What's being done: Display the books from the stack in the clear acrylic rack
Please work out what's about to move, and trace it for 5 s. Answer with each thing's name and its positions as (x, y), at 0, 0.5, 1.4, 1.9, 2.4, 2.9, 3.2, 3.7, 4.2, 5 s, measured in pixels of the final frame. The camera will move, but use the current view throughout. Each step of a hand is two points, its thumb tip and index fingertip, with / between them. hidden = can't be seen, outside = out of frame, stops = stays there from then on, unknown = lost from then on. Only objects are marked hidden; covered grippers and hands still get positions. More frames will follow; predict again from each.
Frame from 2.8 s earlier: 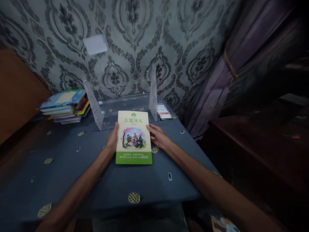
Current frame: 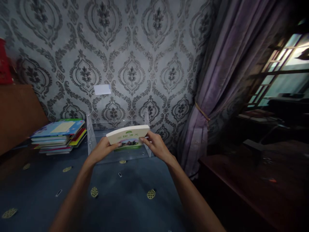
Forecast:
cream and green book (三国演义): (128, 139) (131, 122) (136, 98) (135, 98) (135, 103) stops
left hand: (122, 145)/(123, 137) (124, 127)/(125, 120) (129, 102)/(129, 94) stops
right hand: (140, 138)/(137, 135) (142, 122)/(140, 119) (146, 99)/(146, 94) unknown

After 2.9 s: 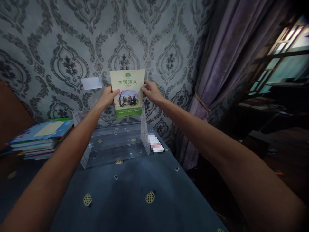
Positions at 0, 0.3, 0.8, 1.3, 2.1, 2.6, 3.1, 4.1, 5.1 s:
blue fairy tale book (安徒生童话): (43, 131) (43, 131) (43, 131) (43, 131) (43, 131) (43, 131) (43, 132) (32, 164) (81, 210)
right hand: (139, 88)/(137, 85) (139, 90)/(137, 85) (139, 91)/(137, 86) (141, 96)/(139, 91) (146, 104)/(144, 98) (131, 168)/(125, 164) (129, 175)/(125, 175) (128, 177)/(124, 179) (126, 179)/(122, 178)

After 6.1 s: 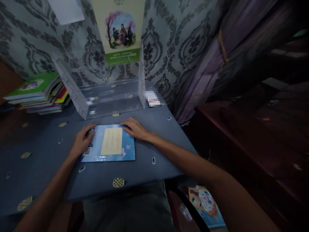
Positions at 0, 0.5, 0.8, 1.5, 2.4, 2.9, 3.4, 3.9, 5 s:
blue fairy tale book (安徒生童话): (110, 143) (128, 140) stops
left hand: (94, 131)/(96, 125) (116, 130)/(117, 123) (132, 130)/(134, 124) (117, 130)/(119, 124) (105, 131)/(107, 126) (98, 130)/(106, 126) (96, 130)/(104, 124) (102, 132)/(106, 127) (103, 132)/(105, 127)
right hand: (123, 127)/(119, 126) (135, 118)/(130, 118) (135, 122)/(131, 121) (135, 122)/(130, 122) (131, 131)/(128, 122) (111, 165)/(103, 160) (103, 147)/(98, 143) (114, 131)/(110, 126) (140, 131)/(138, 117)

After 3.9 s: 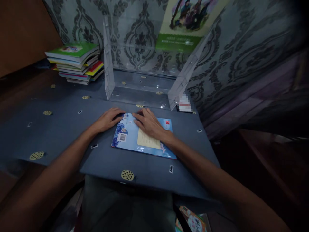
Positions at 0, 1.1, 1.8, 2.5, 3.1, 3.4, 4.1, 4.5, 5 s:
blue fairy tale book (安徒生童话): (144, 135) (144, 135) (146, 133) (156, 120) (144, 138) (143, 141) stops
left hand: (123, 117)/(126, 114) (124, 117)/(126, 113) (138, 153)/(142, 137) (142, 121)/(131, 132) (129, 134)/(122, 140) (122, 119)/(123, 120) (122, 116)/(127, 111) (124, 118)/(127, 112) (150, 133)/(156, 129)
right hand: (134, 120)/(131, 114) (163, 131)/(163, 115) (167, 121)/(159, 118) (203, 106)/(168, 111) (162, 128)/(156, 118) (160, 125)/(157, 120) (126, 130)/(125, 117) (153, 124)/(149, 116) (163, 115)/(155, 108)

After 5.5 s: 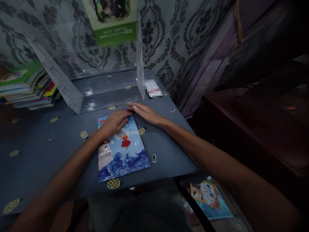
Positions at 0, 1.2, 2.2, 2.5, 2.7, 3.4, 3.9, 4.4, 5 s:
blue fairy tale book (安徒生童话): (121, 145) (121, 145) (121, 145) (121, 145) (120, 142) (114, 137) stops
left hand: (128, 119)/(134, 116) (116, 134)/(122, 129) (103, 125)/(107, 125) (97, 128)/(98, 122) (95, 128)/(94, 122) (102, 126)/(103, 118) (119, 132)/(116, 121) (138, 158)/(142, 143) (130, 156)/(135, 146)
right hand: (132, 107)/(125, 105) (123, 124)/(121, 122) (135, 178)/(130, 186) (133, 145)/(129, 139) (131, 145)/(126, 135) (125, 120)/(123, 113) (128, 116)/(123, 112) (129, 115)/(123, 111) (133, 110)/(126, 107)

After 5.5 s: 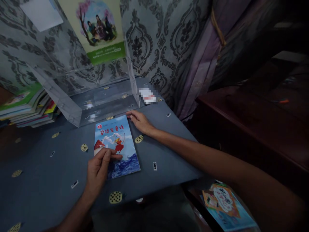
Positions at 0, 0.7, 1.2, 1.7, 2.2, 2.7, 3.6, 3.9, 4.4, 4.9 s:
blue fairy tale book (安徒生童话): (115, 146) (116, 148) (115, 151) (110, 152) (106, 154) (107, 154) (103, 152) (100, 140) (90, 124) (101, 122)
left hand: (111, 150)/(117, 156) (98, 140)/(91, 133) (96, 141)/(97, 139) (114, 142)/(110, 134) (122, 149)/(118, 143) (116, 146)/(118, 143) (88, 134)/(92, 134) (71, 121)/(85, 124) (63, 116)/(82, 124) (88, 127)/(96, 135)
right hand: (131, 116)/(124, 115) (122, 134)/(118, 125) (119, 129)/(119, 121) (119, 129)/(118, 133) (120, 125)/(113, 133) (120, 125)/(113, 133) (120, 135)/(113, 127) (118, 122)/(111, 114) (114, 112)/(109, 108) (123, 119)/(118, 119)

